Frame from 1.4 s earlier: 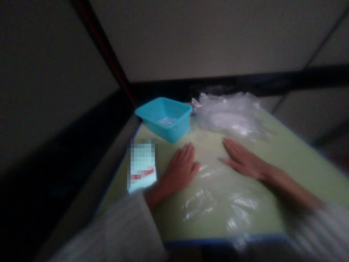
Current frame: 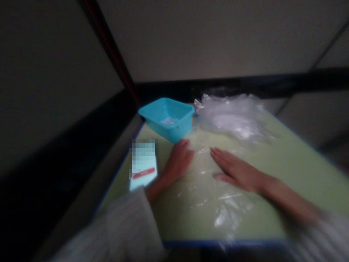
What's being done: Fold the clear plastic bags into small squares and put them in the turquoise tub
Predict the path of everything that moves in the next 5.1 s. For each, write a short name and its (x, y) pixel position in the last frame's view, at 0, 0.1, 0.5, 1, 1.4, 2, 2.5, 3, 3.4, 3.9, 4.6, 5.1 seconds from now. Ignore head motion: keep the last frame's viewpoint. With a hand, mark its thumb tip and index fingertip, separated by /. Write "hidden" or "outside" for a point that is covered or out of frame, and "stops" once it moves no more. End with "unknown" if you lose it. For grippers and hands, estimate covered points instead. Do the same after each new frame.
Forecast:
clear plastic bag: (214, 185) (214, 185) (213, 185) (213, 186) (213, 185) (212, 185) (210, 180) (210, 174) (210, 170) (212, 167) stops
left hand: (191, 151)/(191, 144) (191, 150)/(191, 142) (196, 155)/(198, 156) (205, 174)/(208, 153) (207, 178)/(208, 157) (195, 161)/(201, 151) (203, 168)/(204, 154) (209, 231)/(208, 219) (209, 206)/(210, 209) (196, 173)/(202, 166) (219, 208)/(224, 182) (219, 212)/(226, 180)
right hand: (217, 179)/(209, 153) (217, 179)/(210, 153) (217, 179)/(210, 153) (216, 177)/(208, 151) (215, 177)/(208, 151) (225, 185)/(213, 156) (216, 177)/(210, 151) (221, 164)/(214, 147) (232, 159)/(219, 155) (229, 176)/(217, 160) (230, 185)/(228, 185) (250, 186)/(253, 190)

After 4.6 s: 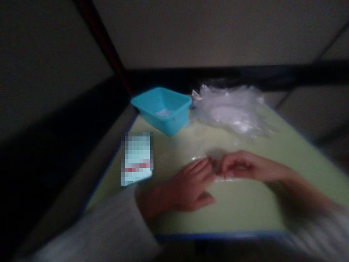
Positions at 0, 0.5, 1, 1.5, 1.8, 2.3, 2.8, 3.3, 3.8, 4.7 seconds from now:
clear plastic bag: (210, 160) (211, 160) (215, 160) (211, 165) (211, 168) (209, 167) (209, 171) (214, 176) (210, 177) (211, 180)
left hand: (215, 202)/(221, 176) (215, 206)/(222, 174) (211, 186)/(218, 162) (187, 151)/(189, 137) (191, 155)/(196, 142) (187, 153)/(192, 139) (186, 152)/(190, 136) (184, 150)/(189, 133) (186, 154)/(193, 138) (208, 182)/(204, 145)
right hand: (227, 179)/(225, 179) (247, 180)/(249, 184) (237, 153)/(227, 148) (239, 158)/(231, 161) (238, 156)/(231, 158) (218, 163)/(209, 141) (227, 176)/(216, 168) (228, 167)/(216, 162) (226, 200)/(215, 201) (219, 183)/(213, 144)

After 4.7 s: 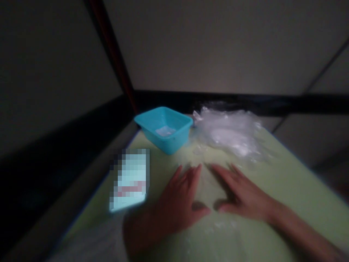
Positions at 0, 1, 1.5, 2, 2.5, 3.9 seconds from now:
clear plastic bag: (210, 209) (211, 207) (211, 204) (211, 205) (212, 208) (204, 202)
left hand: (206, 211)/(203, 168) (206, 212)/(197, 163) (199, 177)/(203, 166) (190, 171)/(202, 162) (193, 175)/(206, 168) (197, 182)/(207, 185)
right hand: (219, 214)/(213, 166) (223, 207)/(218, 162) (232, 179)/(217, 160) (239, 169)/(220, 156) (229, 178)/(213, 166) (241, 240)/(240, 242)

